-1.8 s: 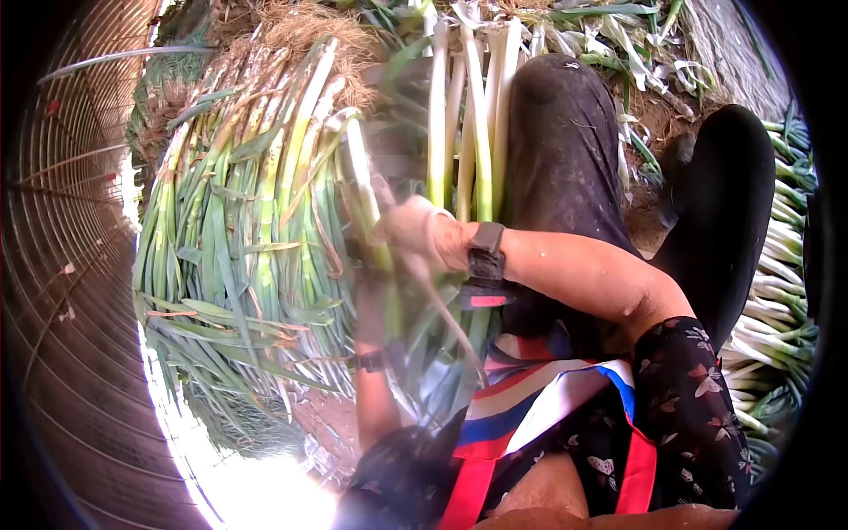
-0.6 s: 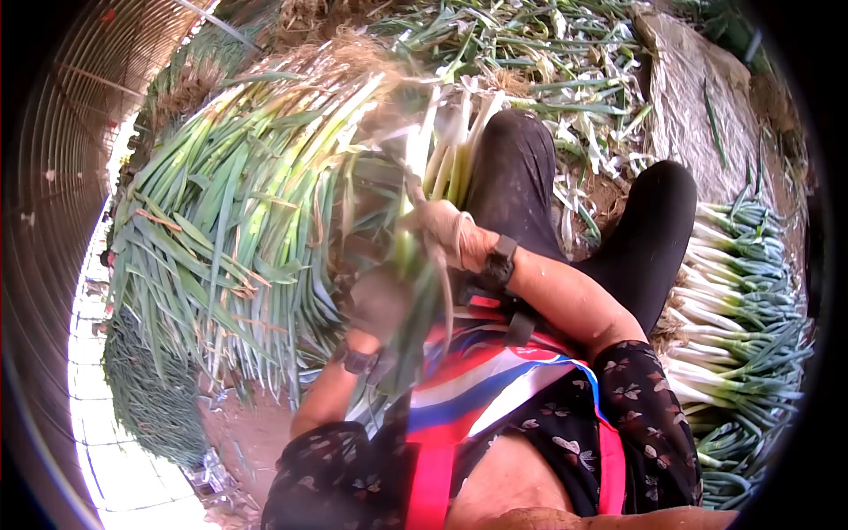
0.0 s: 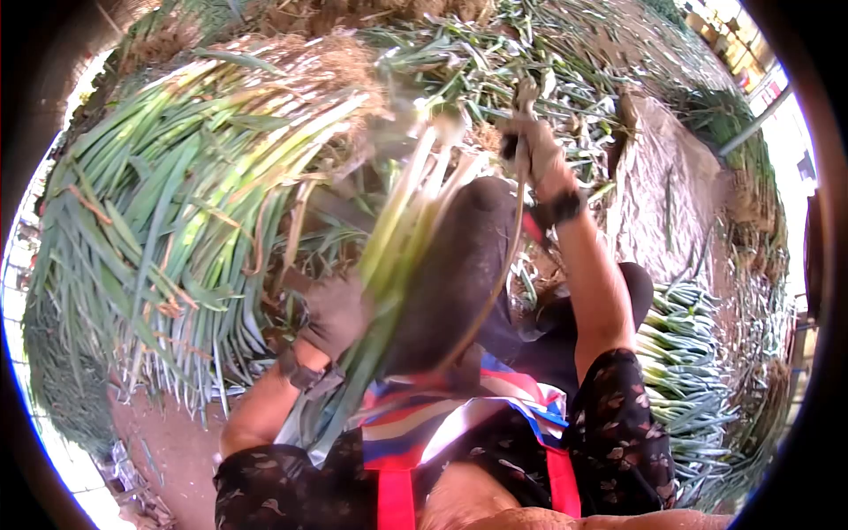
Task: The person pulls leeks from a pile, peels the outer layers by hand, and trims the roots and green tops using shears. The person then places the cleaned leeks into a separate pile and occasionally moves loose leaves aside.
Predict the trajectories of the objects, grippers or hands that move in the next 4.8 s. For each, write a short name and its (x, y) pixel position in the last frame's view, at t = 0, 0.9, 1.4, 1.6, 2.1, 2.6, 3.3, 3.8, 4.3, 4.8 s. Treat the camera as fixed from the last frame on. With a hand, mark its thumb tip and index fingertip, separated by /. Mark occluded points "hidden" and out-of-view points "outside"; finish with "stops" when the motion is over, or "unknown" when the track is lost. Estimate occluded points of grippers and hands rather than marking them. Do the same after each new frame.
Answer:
bunch of peeled leeks: (395, 245) (402, 232) (401, 233) (425, 242) (465, 262) (471, 264) (472, 263) (470, 270) (472, 275) (482, 283)
left hand: (371, 289)/(352, 283) (388, 245)/(391, 245) (385, 250)/(405, 242) (383, 320)/(412, 278) (445, 315)/(436, 273) (447, 309)/(446, 280) (447, 310)/(434, 283) (445, 315)/(431, 282) (442, 321)/(425, 287) (449, 314)/(432, 285)
right hand: (511, 122)/(511, 135) (485, 172)/(485, 174) (467, 160)/(451, 148) (485, 190)/(476, 158) (542, 201)/(555, 169) (605, 103)/(608, 103) (557, 131)/(550, 127) (519, 136)/(529, 121) (590, 76)/(594, 71) (546, 179)/(549, 172)

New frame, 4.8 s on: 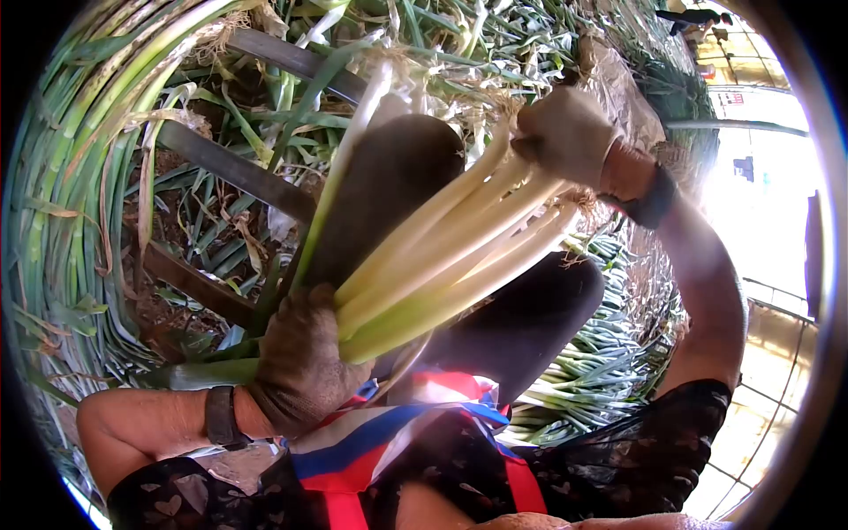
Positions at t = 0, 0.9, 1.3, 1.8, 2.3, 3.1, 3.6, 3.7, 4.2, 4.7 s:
bunch of peeled leeks: (408, 276) (412, 258) (389, 279) (288, 342) (278, 360) (312, 321) (521, 418) (524, 428) (628, 509) (591, 439)
left hand: (368, 340)/(339, 299) (368, 340)/(353, 294) (356, 328)/(373, 284) (359, 443)/(332, 401) (262, 395)/(250, 378) (251, 488)/(230, 445) (374, 406)/(419, 327) (360, 410)/(411, 341) (609, 449)/(622, 394) (577, 453)/(584, 450)
right hand: (523, 139)/(528, 129) (531, 164)/(544, 127) (571, 188)/(637, 103) (445, 284)/(388, 192) (455, 283)/(418, 204) (476, 282)/(455, 216) (498, 300)/(495, 247) (510, 332)/(512, 282) (597, 461)/(617, 438) (550, 430)/(550, 429)

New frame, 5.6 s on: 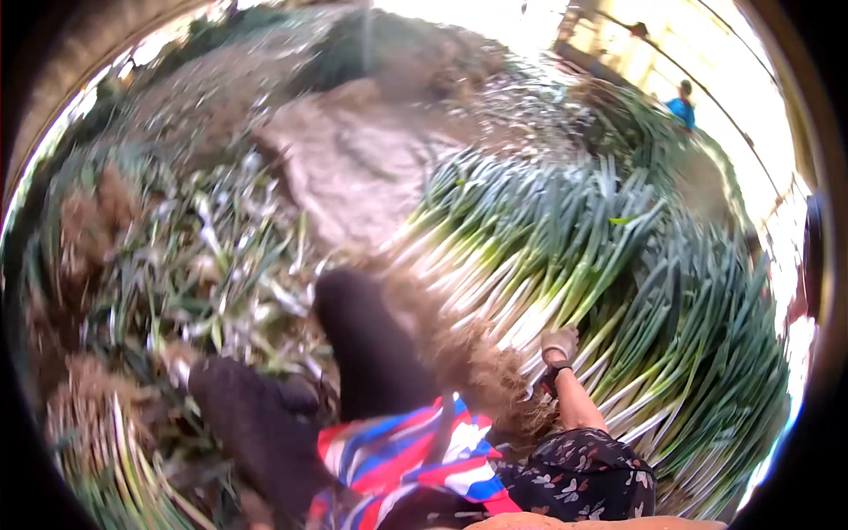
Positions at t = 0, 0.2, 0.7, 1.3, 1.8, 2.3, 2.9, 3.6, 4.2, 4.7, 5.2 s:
slender peeled leek: hidden hidden (226, 449) (228, 497) (223, 487) (224, 485) (195, 460) hidden hidden hidden hidden
left hand: (239, 448)/(235, 447) (248, 475)/(246, 475) (248, 476)/(247, 476) (257, 529)/(264, 525) outside (247, 528)/(270, 528) (212, 508)/(200, 494) outside/(308, 522) outside (87, 430)/(78, 420) (149, 515)/(120, 515)
right hand: (549, 331)/(567, 329) (496, 334)/(511, 320) (399, 317)/(400, 296) (193, 393)/(176, 340) (148, 302)/(165, 297) (162, 340)/(146, 320) (187, 350)/(178, 336) (556, 311)/(559, 311) (476, 297)/(482, 284) (341, 401)/(332, 398) (331, 392)/(328, 391)

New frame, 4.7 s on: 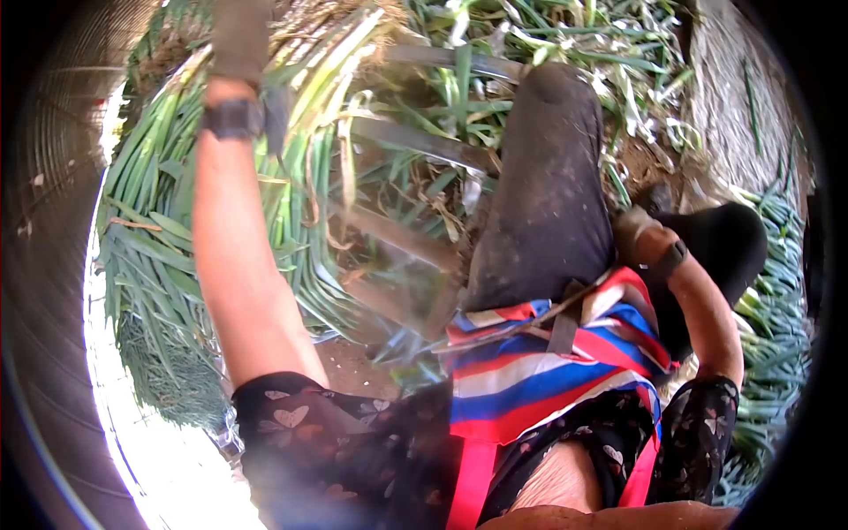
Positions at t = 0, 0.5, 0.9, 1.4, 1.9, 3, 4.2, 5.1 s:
metal air nozzle with hose: hidden hidden hidden hidden (666, 107) (409, 225) (437, 199) (435, 184)
thick leek with roots: hidden hidden hidden hidden (396, 143) (377, 161) (403, 146) (411, 185)
long leek with roots: hidden hidden hidden hidden (410, 143) (398, 157) (415, 135) (402, 156)
left hand: (316, 5)/outside (288, 143)/(242, 127) (275, 142)/(245, 131) (282, 143)/(260, 136) (430, 177)/(388, 164) (374, 189)/(360, 183) (412, 196)/(403, 199) (417, 251)/(407, 230)
right hand: (623, 246)/(616, 232) (623, 228)/(620, 223) (613, 196)/(601, 183) (612, 195)/(607, 187) (640, 139)/(642, 119) (405, 278)/(412, 269) (423, 255)/(430, 249) (421, 233)/(429, 226)

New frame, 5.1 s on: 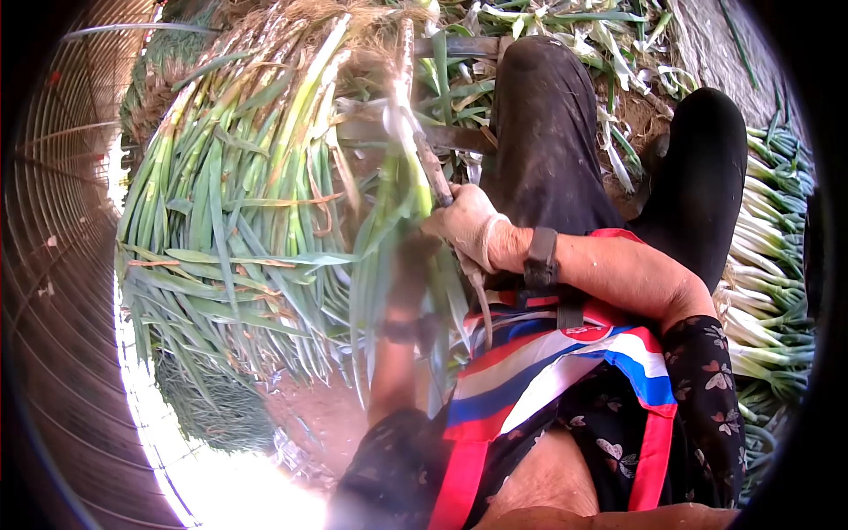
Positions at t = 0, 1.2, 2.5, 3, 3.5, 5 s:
metal air nozzle with hose: (432, 172) (430, 197) (418, 215) (421, 204) (432, 181) (398, 117)
thick leek with roots: (413, 179) (383, 170) (487, 138) stops
long leek with roots: (399, 152) (402, 143) (381, 150) (387, 142) (400, 144) (401, 177)
left hand: (431, 243)/(418, 224) (394, 210)/(402, 210) (389, 176)/(376, 181) (396, 172)/(385, 168) (406, 178)/(399, 179) (406, 223)/(401, 213)
right hand: (426, 223)/(434, 215) (437, 250)/(444, 237) (419, 267)/(434, 258) (430, 265)/(436, 249) (424, 239)/(430, 231) (391, 161)/(406, 159)

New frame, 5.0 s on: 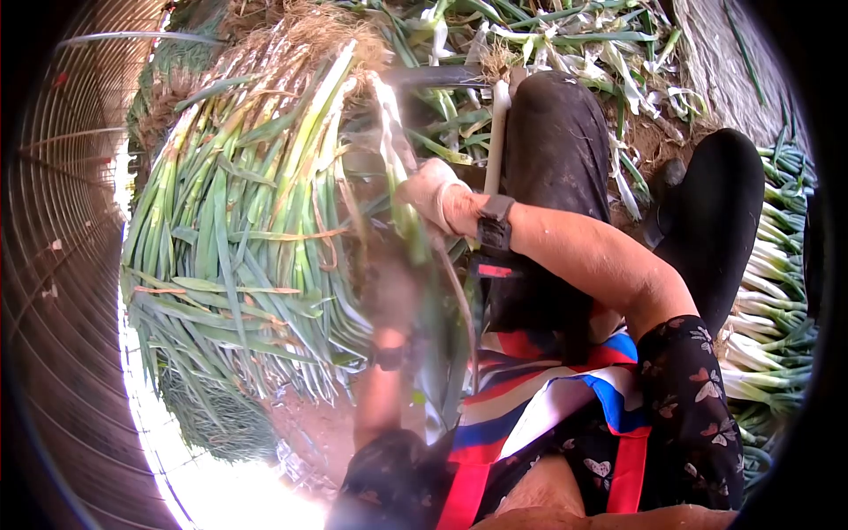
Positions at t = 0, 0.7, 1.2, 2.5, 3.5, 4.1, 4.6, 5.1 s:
metal air nozzle with hose: (405, 156) (416, 195) (444, 198) (470, 184) (428, 220) (434, 222) (453, 212) (441, 213)
long leek with roots: (408, 219) (381, 227) (436, 263) (454, 235) (468, 207) stops
handful of unpeeled leeks: hidden hidden hidden (299, 202) (286, 190) (297, 176) (387, 204) (400, 184)
left hand: (412, 262)/(407, 251) (393, 265)/(403, 254) (446, 340)/(448, 317) (474, 319)/(469, 296) (307, 209)/(274, 202) (310, 205)/(283, 199) (378, 235)/(364, 234) (408, 196)/(392, 187)
right hand: (398, 204)/(413, 200) (420, 253)/(430, 248) (442, 274)/(455, 267) (440, 248)/(441, 234) (425, 270)/(433, 267) (431, 276)/(443, 272) (433, 257)/(444, 255) (425, 268)/(442, 261)

